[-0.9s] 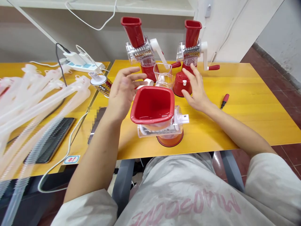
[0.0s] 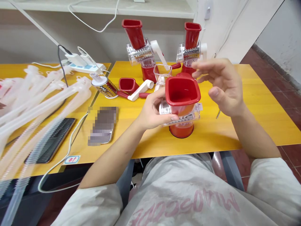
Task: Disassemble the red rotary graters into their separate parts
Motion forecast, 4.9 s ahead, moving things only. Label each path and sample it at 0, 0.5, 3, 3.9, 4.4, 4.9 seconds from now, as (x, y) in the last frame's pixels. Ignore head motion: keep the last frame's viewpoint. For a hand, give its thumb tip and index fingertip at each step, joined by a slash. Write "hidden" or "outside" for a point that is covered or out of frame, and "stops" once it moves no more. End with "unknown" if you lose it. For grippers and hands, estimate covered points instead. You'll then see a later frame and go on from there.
metal grating drum with white cap: (106, 87) (106, 87) (106, 87) (106, 87) (106, 87) (109, 80)
red suction base: (184, 75) (184, 75) (184, 75) (184, 75) (184, 75) (182, 83)
red food pusher: (182, 94) (232, 29) (201, 89) (201, 89) (201, 89) (198, 88)
clear plastic grater housing: (182, 112) (184, 102) stops
red rotary grater: (142, 53) (142, 53) hidden hidden hidden (236, 60)
red rotary grater: (190, 51) (190, 51) hidden (268, 79) stops
white crank handle with red grip: (159, 55) (159, 55) hidden hidden hidden (240, 73)
metal grating drum with white cap: (140, 52) (140, 52) hidden hidden hidden (234, 59)
right hand: (208, 93)/(194, 72) (247, 38)/outside unknown

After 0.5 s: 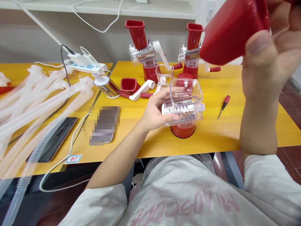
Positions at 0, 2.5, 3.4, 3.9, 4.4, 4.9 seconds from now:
white crank handle with red grip: (141, 92) (141, 92) (141, 92) (141, 92) (142, 89) (149, 87)
white crank handle with red grip: (150, 95) (150, 95) (150, 95) (150, 95) (150, 95) (158, 83)
metal grating drum with white cap: (108, 87) (108, 87) (108, 87) (108, 87) (112, 80) (129, 75)
red food pusher: (129, 86) (129, 86) (129, 86) (129, 86) (131, 83) (144, 78)
red food pusher: (235, 30) (203, 90) (203, 90) (203, 90) (199, 89) (200, 87)
red rotary grater: (144, 53) hidden hidden hidden (238, 61) (238, 61)
red rotary grater: (192, 53) hidden (272, 80) stops
white crank handle with red grip: (162, 55) hidden hidden hidden (242, 74) (242, 74)
metal grating drum with white cap: (142, 53) hidden hidden hidden (236, 59) (236, 59)

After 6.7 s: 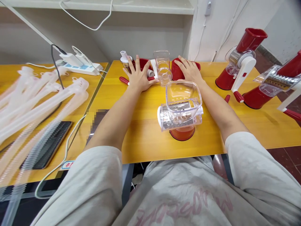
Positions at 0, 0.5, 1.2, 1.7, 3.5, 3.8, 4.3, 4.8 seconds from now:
white crank handle with red grip: (148, 74) (144, 84) stops
clear plastic grater housing: (182, 105) (182, 105) (181, 105) (197, 91) (184, 89) (176, 93) (175, 90) (177, 86)
metal grating drum with white cap: (179, 116) (179, 116) (176, 115) (135, 86) (133, 94) stops
red suction base: (182, 132) (182, 132) (182, 132) (191, 118) (182, 119) (178, 122) (179, 120) (179, 117)
left hand: (154, 70)/(150, 67) (139, 70)/(141, 62) (168, 133)/(160, 128) (124, 85)/(127, 90) unknown
right hand: (174, 81)/(176, 61) (207, 57)/(191, 51) (193, 135)/(185, 97) (200, 115)/(202, 84) (186, 120)/(185, 88) (183, 124)/(179, 89) (202, 105)/(191, 83) (189, 120)/(181, 102)

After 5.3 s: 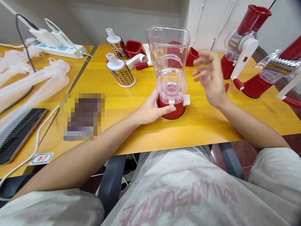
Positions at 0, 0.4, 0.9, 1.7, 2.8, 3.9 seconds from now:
clear plastic grater housing: (171, 65) (172, 78) (153, 42) (141, 60) stops
red suction base: (172, 107) (173, 107) (174, 107) (175, 106) (168, 97) (183, 79)
left hand: (177, 110)/(173, 88) (179, 111)/(174, 87) (178, 119)/(177, 90) (177, 124)/(175, 90) (169, 108)/(163, 77) (169, 96)/(163, 82)
right hand: (201, 73)/(197, 55) (139, 45)/(165, 27) (154, 44)/(132, 4) (146, 48)/(142, 34) (184, 94)/(179, 85) (180, 90)/(186, 64)

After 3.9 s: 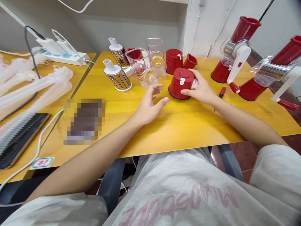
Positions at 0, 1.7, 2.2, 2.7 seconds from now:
red suction base: (182, 83) (176, 76) stops
red rotary grater: (233, 50) (233, 50) (239, 23) (166, 82)
white crank handle with red grip: (238, 64) (232, 71) (245, 54) (199, 93)
metal grating drum with white cap: (230, 49) (232, 47) (240, 18) (163, 91)
left hand: (168, 99)/(162, 87) (166, 102)/(165, 95) (167, 98)/(166, 91) unknown
right hand: (179, 94)/(184, 69) (226, 58)/(268, 21) (238, 40)/outside (179, 104)/(165, 19)

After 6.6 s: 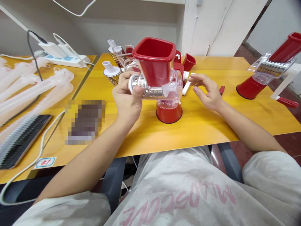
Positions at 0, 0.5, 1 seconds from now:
metal grating drum with white cap: hidden (109, 74) (122, 101)
right hand: (194, 87)/(188, 76) (200, 82)/(198, 72) (193, 89)/(187, 82)

